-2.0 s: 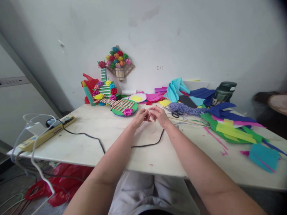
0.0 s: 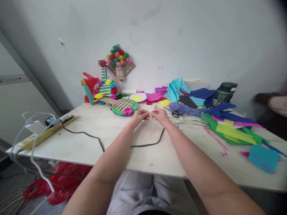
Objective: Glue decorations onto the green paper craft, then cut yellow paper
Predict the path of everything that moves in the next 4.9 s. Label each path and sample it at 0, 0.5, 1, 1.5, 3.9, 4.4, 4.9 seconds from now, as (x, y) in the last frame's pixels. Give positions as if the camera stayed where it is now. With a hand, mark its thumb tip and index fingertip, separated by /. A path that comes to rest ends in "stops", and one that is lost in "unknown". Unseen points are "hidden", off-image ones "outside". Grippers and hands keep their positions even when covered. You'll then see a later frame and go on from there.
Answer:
white hot glue gun: (152, 109) (152, 109) (152, 109) (152, 109) (129, 93) hidden hidden
left hand: (150, 112)/(148, 114) (151, 112)/(149, 115) (151, 112)/(148, 115) (144, 107)/(142, 111) (137, 98)/(137, 102) unknown
right hand: (150, 113)/(151, 114) (150, 113)/(153, 113) (148, 113)/(152, 113) (159, 106)/(158, 112) (143, 108)/(144, 102) (148, 114)/(147, 111) (148, 115)/(147, 113)

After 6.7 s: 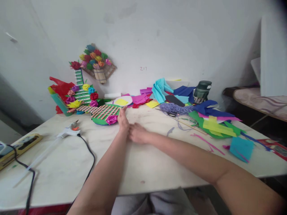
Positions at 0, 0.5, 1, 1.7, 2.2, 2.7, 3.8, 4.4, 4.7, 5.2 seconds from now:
left hand: (120, 109)/(126, 107) (127, 111)/(133, 111) (126, 112)/(132, 113) (121, 111)/(131, 112) (125, 111)/(133, 113) (138, 116)/(138, 119) (141, 111)/(139, 113) (142, 111)/(143, 113) (141, 109)/(141, 111) (139, 105)/(140, 111)
right hand: (129, 133)/(128, 129) (130, 121)/(128, 115) (143, 114)/(147, 110) (131, 164)/(124, 150) (140, 146)/(135, 136) (157, 113)/(155, 113) (140, 112)/(142, 113) (141, 112)/(141, 110) (142, 110)/(142, 109) (147, 107)/(146, 109)

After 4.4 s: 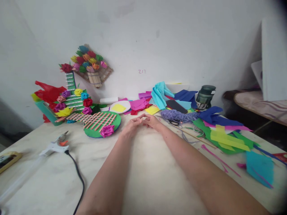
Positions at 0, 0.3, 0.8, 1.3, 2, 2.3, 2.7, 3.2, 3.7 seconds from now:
left hand: (142, 121)/(143, 122) (141, 119)/(141, 120) (138, 114)/(139, 120) (141, 116)/(140, 118) (141, 116)/(142, 118) (141, 116)/(142, 119) (141, 116)/(142, 118) (141, 116)/(142, 119) (143, 115)/(144, 116)
right hand: (140, 121)/(141, 118) (142, 118)/(141, 117) (147, 114)/(146, 117) (153, 111)/(151, 111) (153, 109)/(151, 110) (154, 104)/(153, 105) (153, 106)/(153, 107) (154, 111)/(153, 111) (154, 107)/(153, 108)

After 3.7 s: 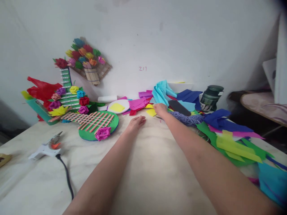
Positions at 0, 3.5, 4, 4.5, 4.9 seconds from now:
long yellow crepe paper strip: (151, 108) (147, 115) (125, 117) (118, 114) (127, 110)
left hand: (142, 116)/(144, 117) (138, 123)/(139, 124) (116, 115)/(115, 118) unknown
right hand: (155, 107)/(154, 108) (154, 107)/(153, 108) (155, 106)/(154, 107) (158, 93)/(155, 98) (163, 84)/(162, 90)

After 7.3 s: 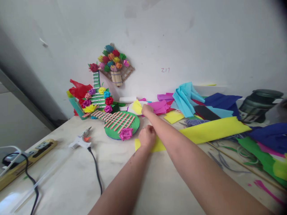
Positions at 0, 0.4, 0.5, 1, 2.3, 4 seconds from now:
small folded yellow paper: hidden (145, 104) (149, 107) (149, 127) (157, 128) (164, 144)
left hand: (152, 130)/(153, 129) (154, 126)/(153, 126) (152, 122)/(152, 124) (153, 127)/(150, 129) (154, 129)/(152, 130) unknown

